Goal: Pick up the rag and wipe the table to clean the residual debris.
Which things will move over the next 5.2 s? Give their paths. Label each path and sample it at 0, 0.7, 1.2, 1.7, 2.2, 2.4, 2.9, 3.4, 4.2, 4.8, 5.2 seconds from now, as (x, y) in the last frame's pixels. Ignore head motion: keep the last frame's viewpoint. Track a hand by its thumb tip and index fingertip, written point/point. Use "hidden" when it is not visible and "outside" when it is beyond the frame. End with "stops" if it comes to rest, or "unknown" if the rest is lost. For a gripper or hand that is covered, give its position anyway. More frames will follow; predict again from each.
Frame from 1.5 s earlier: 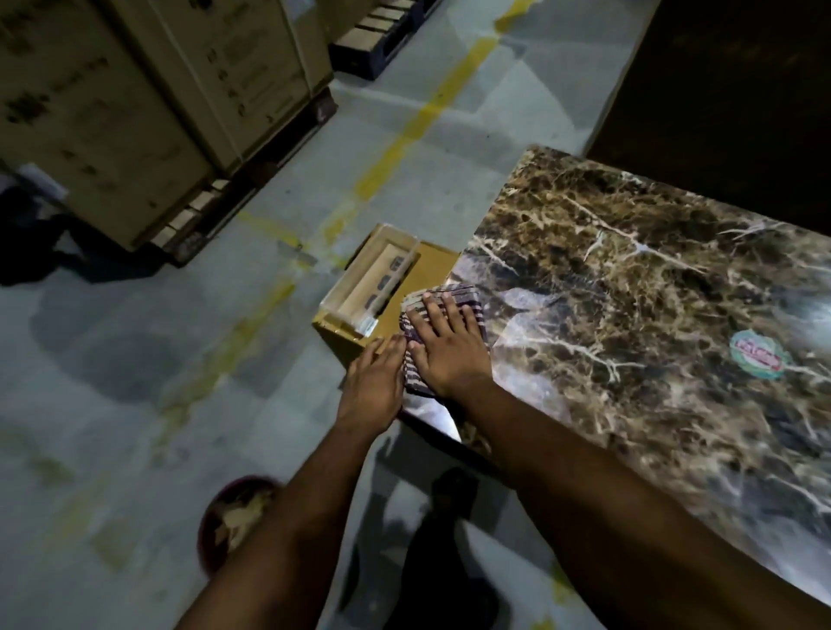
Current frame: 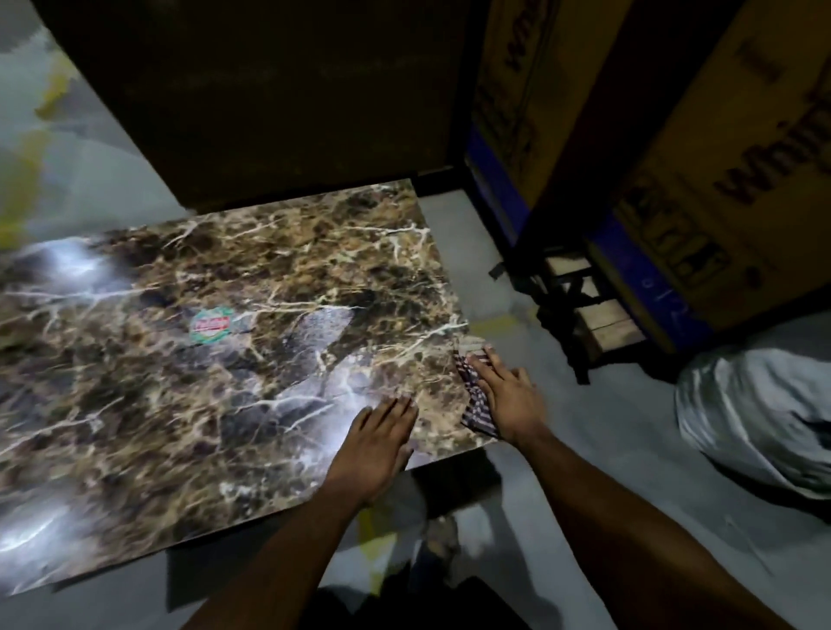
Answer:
purple and white checkered rag: (479, 390) (515, 327) (389, 327) (114, 331) outside outside outside hidden outside outside outside
left hand: (408, 448)/(410, 414) (457, 356)/(447, 315) (347, 315)/(364, 320) (35, 309)/(30, 310) outside outside unknown
right hand: (479, 385)/(470, 356) (535, 318)/(529, 295) (404, 292)/(372, 306) (155, 270)/(79, 297) outside outside outside unknown

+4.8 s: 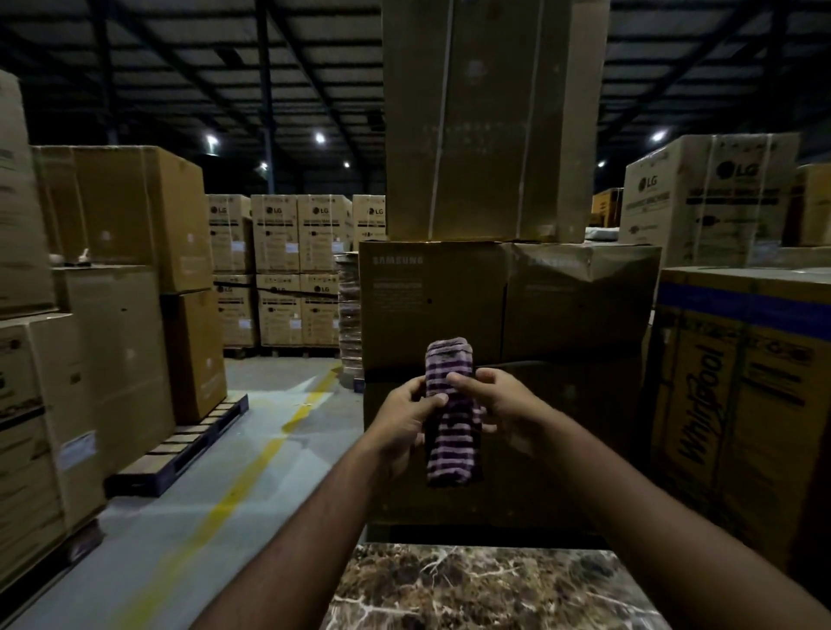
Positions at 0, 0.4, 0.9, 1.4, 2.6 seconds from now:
purple and white checkered rag: (451, 412) (442, 418) (316, 508) outside outside
left hand: (444, 400)/(446, 379) (458, 447)/(451, 429) (314, 565)/(312, 550) outside outside
right hand: (445, 380)/(463, 375) (443, 385)/(446, 370) (340, 478)/(341, 470) outside/(169, 624) outside

